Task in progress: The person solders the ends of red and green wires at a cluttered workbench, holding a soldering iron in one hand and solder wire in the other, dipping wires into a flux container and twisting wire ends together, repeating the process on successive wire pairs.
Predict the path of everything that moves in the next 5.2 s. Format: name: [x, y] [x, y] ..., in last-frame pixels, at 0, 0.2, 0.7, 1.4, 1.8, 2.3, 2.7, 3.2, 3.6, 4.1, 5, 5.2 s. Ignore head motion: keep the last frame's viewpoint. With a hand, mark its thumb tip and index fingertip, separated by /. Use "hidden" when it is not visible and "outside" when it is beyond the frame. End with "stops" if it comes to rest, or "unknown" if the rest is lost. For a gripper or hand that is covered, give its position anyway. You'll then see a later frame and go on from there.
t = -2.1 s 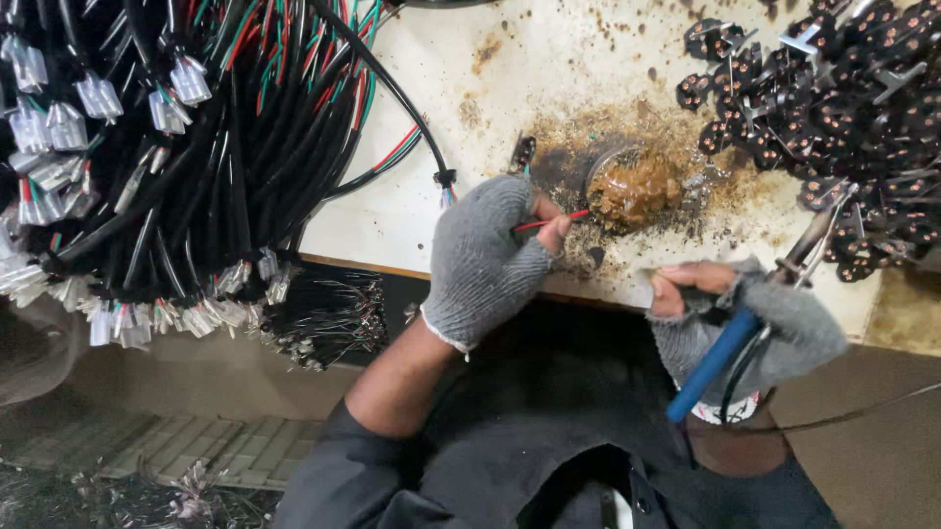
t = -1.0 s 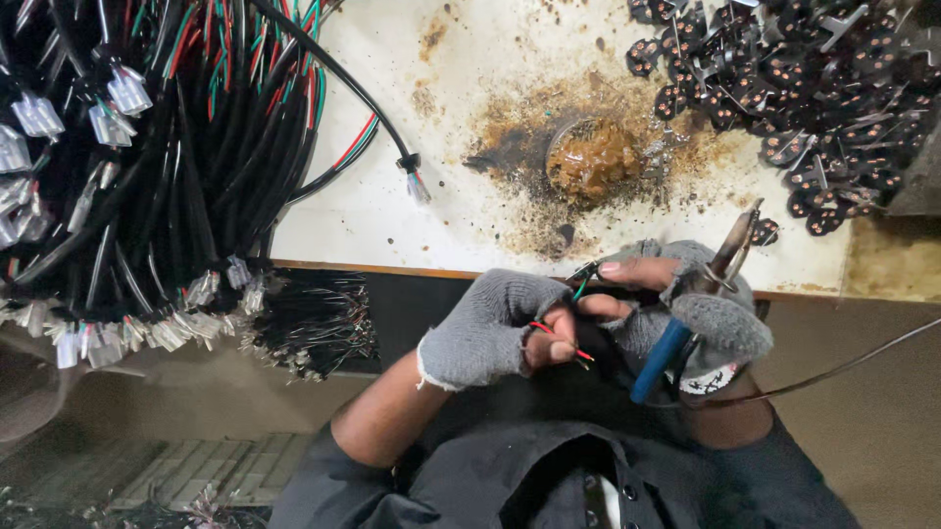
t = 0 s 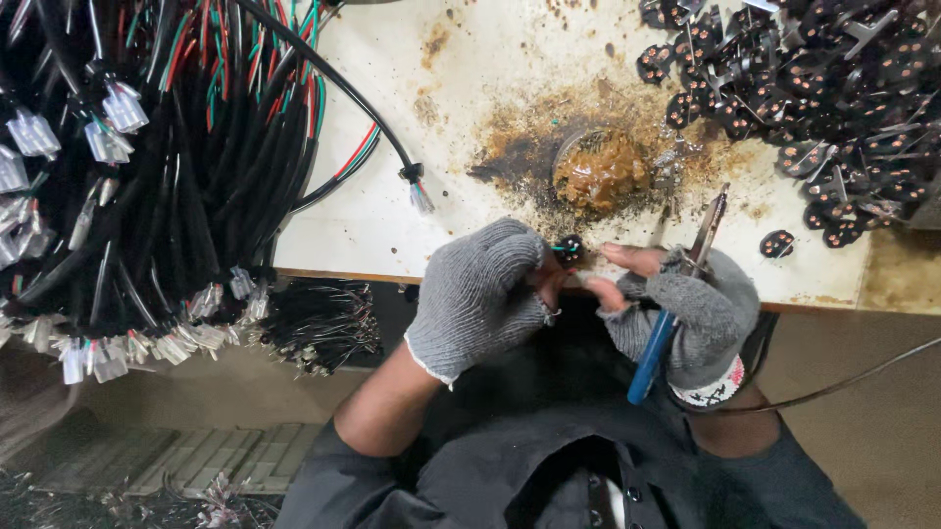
blue-handled soldering iron: [678, 298] [640, 279] [640, 285] [650, 358] [636, 362] [649, 364] [642, 363] [658, 354] [903, 305] [800, 268] [703, 305] [667, 300]
black cable with red and green wires: [532, 272] [535, 272] [542, 272] [547, 274] [548, 275] [553, 271] [552, 272] [550, 267] [553, 266] [553, 265] [557, 264] [561, 264]
black disc with copper contacts: [776, 244] [776, 244] [776, 244] [776, 244] [776, 244] [776, 244] [776, 244] [776, 244] [776, 244] [703, 241] [649, 248] [606, 258]
left hand: [555, 288]/[545, 270] [558, 286]/[547, 267] [553, 297]/[552, 265] [560, 281]/[550, 266] [562, 285]/[550, 270] [566, 285]/[556, 264] [565, 277]/[553, 264] [563, 278]/[553, 261] [570, 268]/[561, 257] [569, 263]/[563, 252] stops
right hand: [598, 275]/[625, 271] [572, 280]/[616, 274] [584, 280]/[597, 268] [618, 347]/[617, 318] [611, 359]/[605, 332] [623, 352]/[614, 323] [608, 351]/[610, 325] [613, 338]/[626, 314] [806, 274]/[815, 262] [720, 258]/[736, 244] [650, 292]/[648, 294] [623, 278]/[621, 280]

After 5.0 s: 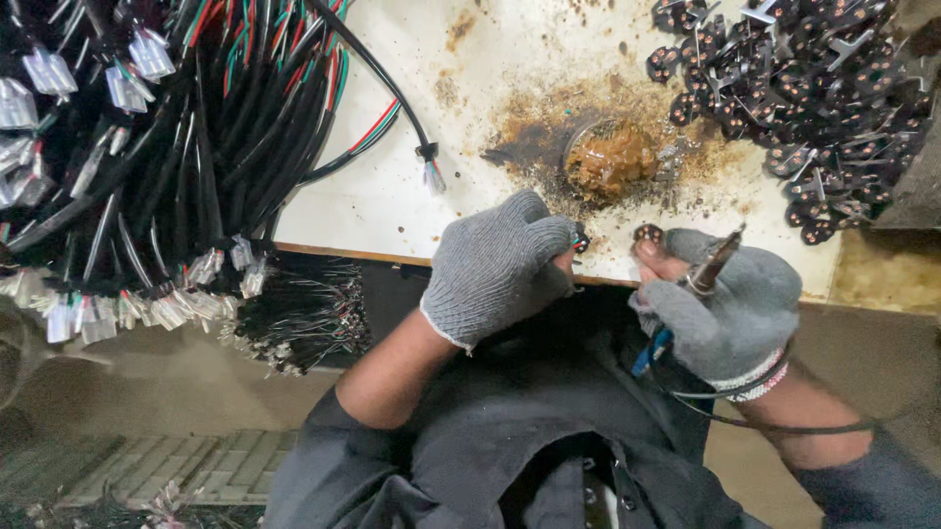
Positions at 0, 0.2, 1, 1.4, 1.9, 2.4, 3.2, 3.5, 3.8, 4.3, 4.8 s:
blue-handled soldering iron: [691, 298] [658, 292] [671, 299] [668, 301] [677, 285] [667, 257] [648, 274] [656, 278] [705, 290] [668, 308] [683, 314]
black cable with red and green wires: [553, 257] [555, 258] [528, 269] [547, 270] [475, 296] [484, 217] outside stops
black cable with red and green wires: [366, 57] [366, 57] [366, 57] [366, 57] [366, 57] [366, 57] [366, 57] [342, 30] [461, 246] [535, 311] [548, 301]
black disc with copper contacts: [579, 238] [582, 238] [569, 263] [594, 262] [611, 256] hidden hidden hidden hidden hidden hidden
black disc with copper contacts: [648, 237] [610, 245] [609, 234] stops
left hand: [569, 255]/[566, 243] [570, 256]/[564, 243] [551, 289]/[548, 267] [577, 274]/[572, 273] [483, 313]/[496, 270] unknown
right hand: [641, 286]/[640, 287] [616, 272]/[615, 273] [584, 289]/[619, 264] [588, 275]/[603, 241] [587, 268]/[616, 240] [626, 231]/[634, 218] [604, 246]/[627, 254] [602, 239]/[625, 250] [619, 272]/[659, 244] [591, 299]/[604, 294] [596, 301]/[607, 295]

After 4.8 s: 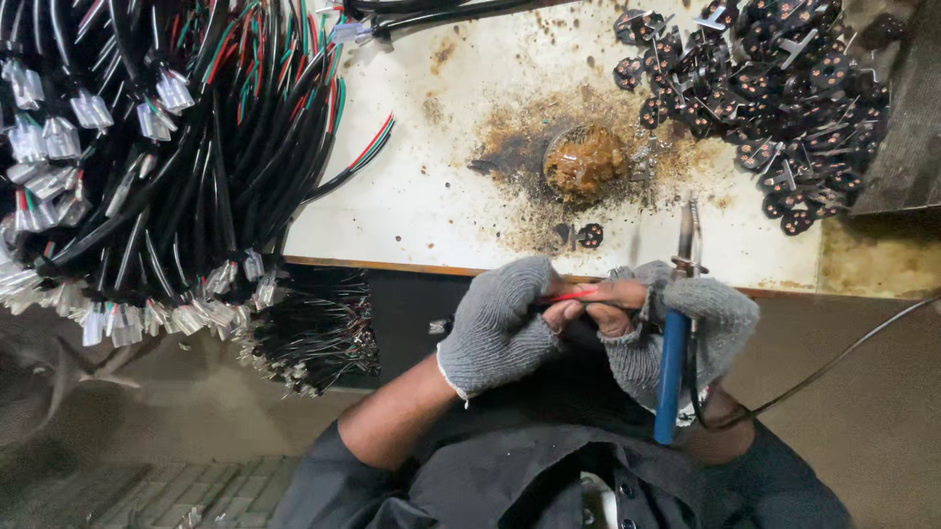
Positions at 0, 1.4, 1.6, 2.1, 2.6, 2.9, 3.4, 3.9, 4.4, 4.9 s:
blue-handled soldering iron: [678, 312] [689, 297] [691, 274] [689, 257] [692, 264] [697, 254] [690, 257] [673, 258] [658, 266] [668, 303]
black cable with red and green wires: [541, 301] [534, 295] [524, 293] [538, 284] [538, 270] [543, 267] [530, 284] [507, 199] [509, 204] [546, 268]
left hand: [577, 313]/[573, 294] [563, 307]/[551, 297] [567, 296]/[547, 248] [587, 294]/[566, 279] [582, 276]/[566, 275] [590, 272]/[572, 262] [569, 267]/[556, 260] [549, 207]/[529, 191] [544, 220]/[533, 207] [564, 289]/[557, 267]
right hand: [592, 303]/[603, 297] [597, 298]/[614, 290] [598, 286]/[647, 249] [606, 288]/[670, 238] [600, 273]/[614, 267] [608, 264]/[620, 253] [605, 266]/[662, 229] [605, 246]/[632, 227] [593, 263]/[608, 231] [623, 333]/[635, 273]

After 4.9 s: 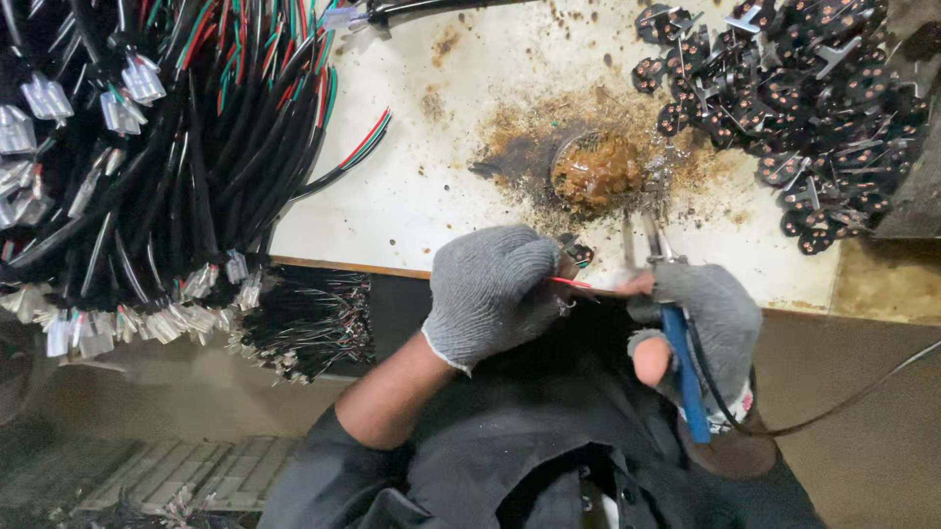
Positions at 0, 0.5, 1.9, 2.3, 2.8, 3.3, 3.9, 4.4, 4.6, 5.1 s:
blue-handled soldering iron: [673, 320] [656, 362] [639, 357] [644, 357] [656, 333] [669, 340] [694, 304] [680, 294] [686, 294] [695, 296]
right hand: [626, 352]/[639, 285] [618, 340]/[621, 319] [608, 352]/[613, 337] [611, 343]/[619, 329] [614, 313]/[625, 293] [629, 318]/[637, 303] [655, 291]/[664, 273] [584, 295]/[629, 268] [593, 286]/[653, 261] [605, 292]/[617, 280]

